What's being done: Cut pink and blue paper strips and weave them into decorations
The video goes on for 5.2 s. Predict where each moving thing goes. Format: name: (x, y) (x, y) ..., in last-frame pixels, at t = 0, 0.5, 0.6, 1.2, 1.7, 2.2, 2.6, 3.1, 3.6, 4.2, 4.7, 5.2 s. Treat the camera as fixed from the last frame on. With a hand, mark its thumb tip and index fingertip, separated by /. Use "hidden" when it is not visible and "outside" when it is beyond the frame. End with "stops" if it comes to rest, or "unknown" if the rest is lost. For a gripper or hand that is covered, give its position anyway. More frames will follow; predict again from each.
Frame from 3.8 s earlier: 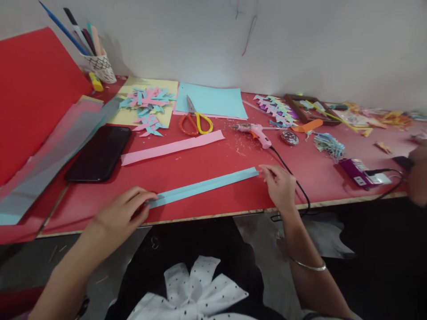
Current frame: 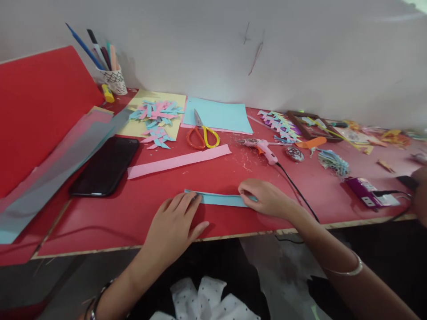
wide blue paper strip: (225, 200) (228, 212) (227, 212) (228, 210) (229, 210) (230, 212) (232, 212) (234, 212) (236, 213) (233, 210) stops
narrow blue paper strip: hidden hidden hidden hidden hidden hidden (199, 183) (199, 185) (198, 183) (201, 173) (203, 173) (210, 174)
left hand: (204, 218)/(200, 198) (203, 224)/(196, 200) (203, 224)/(196, 200) (203, 224)/(197, 199) (202, 225)/(198, 200) (205, 224)/(199, 197) (206, 224)/(199, 196) (210, 228)/(202, 195) (214, 230)/(203, 193) (214, 218)/(203, 184) (214, 224)/(209, 188) (215, 223)/(210, 189)
right hand: (243, 196)/(243, 200) (190, 192)/(197, 193) (189, 190)/(196, 192) (191, 185)/(196, 190) (194, 183)/(200, 187) (196, 185)/(203, 192) (200, 183)/(206, 189) (204, 190)/(211, 195) (205, 189)/(211, 194) (207, 179)/(213, 186) (209, 182)/(217, 187) (215, 181)/(223, 187)

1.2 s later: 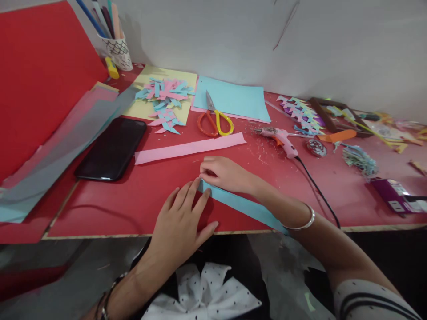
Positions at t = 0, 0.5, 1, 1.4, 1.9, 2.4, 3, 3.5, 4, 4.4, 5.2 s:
narrow blue paper strip: hidden hidden hidden (210, 174) (210, 176) (210, 173) (212, 163) (215, 163) (222, 164) (220, 165) (224, 168)
left hand: (213, 217)/(208, 190) (212, 218)/(208, 191) (216, 217)/(209, 189) (216, 217)/(210, 187) (220, 221)/(212, 187) (225, 224)/(213, 184) (225, 211)/(213, 175) (225, 217)/(220, 179) (226, 216)/(221, 180) (232, 217)/(227, 183) (240, 228)/(231, 186)
right hand: (202, 175)/(207, 180) (205, 173)/(211, 178) (207, 175)/(214, 183) (211, 174)/(217, 180) (216, 181)/(222, 187) (217, 181)/(222, 185) (219, 170)/(225, 178) (221, 173)/(230, 179) (227, 173)/(236, 179) (230, 178)/(238, 183) (238, 181)/(243, 188)

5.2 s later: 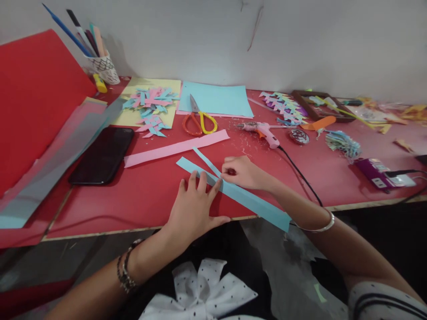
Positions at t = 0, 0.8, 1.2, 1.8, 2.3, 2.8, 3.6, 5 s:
wide blue paper strip: (231, 191) (227, 191) (223, 189) (224, 192) (224, 192) (224, 193) (211, 200) (208, 157)
narrow blue paper strip: (209, 164) (210, 161) (207, 156) (215, 156) (214, 158) (218, 159) (219, 182) (200, 129)
left hand: (227, 217)/(218, 180) (223, 212)/(213, 176) (218, 202)/(214, 176) (226, 214)/(218, 181) (225, 217)/(221, 183) (224, 217)/(225, 186) (218, 220)/(221, 209) (207, 175)/(208, 159)
right hand: (223, 174)/(228, 180) (221, 175)/(228, 181) (217, 174)/(222, 179) (221, 175)/(230, 181) (224, 178)/(232, 184) (228, 182)/(236, 189) (229, 207)/(234, 206) (207, 148)/(215, 153)

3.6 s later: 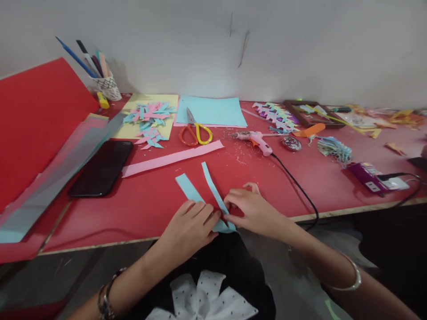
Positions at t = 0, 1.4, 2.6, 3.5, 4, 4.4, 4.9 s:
wide blue paper strip: (207, 208) (204, 166) (203, 165) (204, 166) (199, 162) stops
narrow blue paper strip: (214, 190) (196, 139) (205, 147) (205, 149) (196, 153) (203, 151) (202, 152)
left hand: (214, 228)/(216, 217) (203, 184)/(204, 168) (208, 193)/(209, 170) (209, 198)/(214, 171) (213, 202)/(217, 176) (212, 206)/(219, 179) (213, 209)/(219, 179)
right hand: (224, 215)/(229, 214) (202, 157)/(211, 162) (212, 164)/(217, 170) (217, 169)/(221, 173) (217, 171)/(221, 176) (219, 171)/(222, 176) (220, 173)/(225, 177)

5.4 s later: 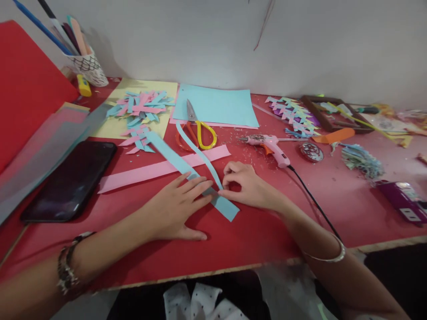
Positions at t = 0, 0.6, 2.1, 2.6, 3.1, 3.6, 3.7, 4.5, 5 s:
wide blue paper strip: (191, 173) (182, 174) (172, 179) (172, 180) (173, 177) (166, 180) (165, 179) (175, 190) (175, 190)
narrow blue paper strip: (202, 156) (203, 158) (216, 161) (214, 164) (216, 164) (214, 164) (210, 169) (206, 212) (212, 177)
left hand: (208, 236)/(213, 196) (211, 239)/(214, 199) (215, 246)/(222, 204) (216, 248)/(228, 206) (213, 248)/(225, 209) (206, 203)/(217, 186) (204, 197)/(217, 182) (199, 190)/(210, 181) (197, 184)/(193, 195)
right hand: (219, 192)/(227, 195) (219, 191)/(226, 198) (225, 197)/(233, 202) (228, 195)/(237, 200) (232, 195)/(239, 200) (228, 199)/(227, 199) (224, 206)/(225, 205) (230, 225)/(223, 222) (233, 170)/(234, 171)

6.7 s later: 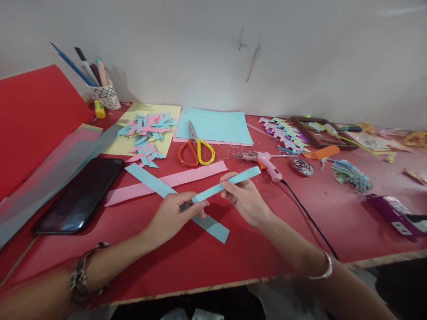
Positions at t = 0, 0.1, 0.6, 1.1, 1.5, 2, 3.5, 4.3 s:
narrow blue paper strip: (220, 187) (227, 181) (227, 187) (208, 199) (207, 195) (208, 196) (206, 170) (209, 194)
left hand: (206, 202)/(203, 213) (200, 195)/(198, 205) (199, 192)/(196, 202) (203, 200)/(204, 204) (202, 196)/(203, 203) (202, 197)/(203, 202) (175, 172)/(176, 175) (207, 198)/(209, 182)
right hand: (220, 183)/(222, 182) (224, 181)/(227, 180) (223, 184)/(225, 183) (209, 203)/(206, 198) (212, 195)/(213, 202) (209, 196)/(213, 203) (236, 168)/(238, 178) (224, 195)/(216, 198)

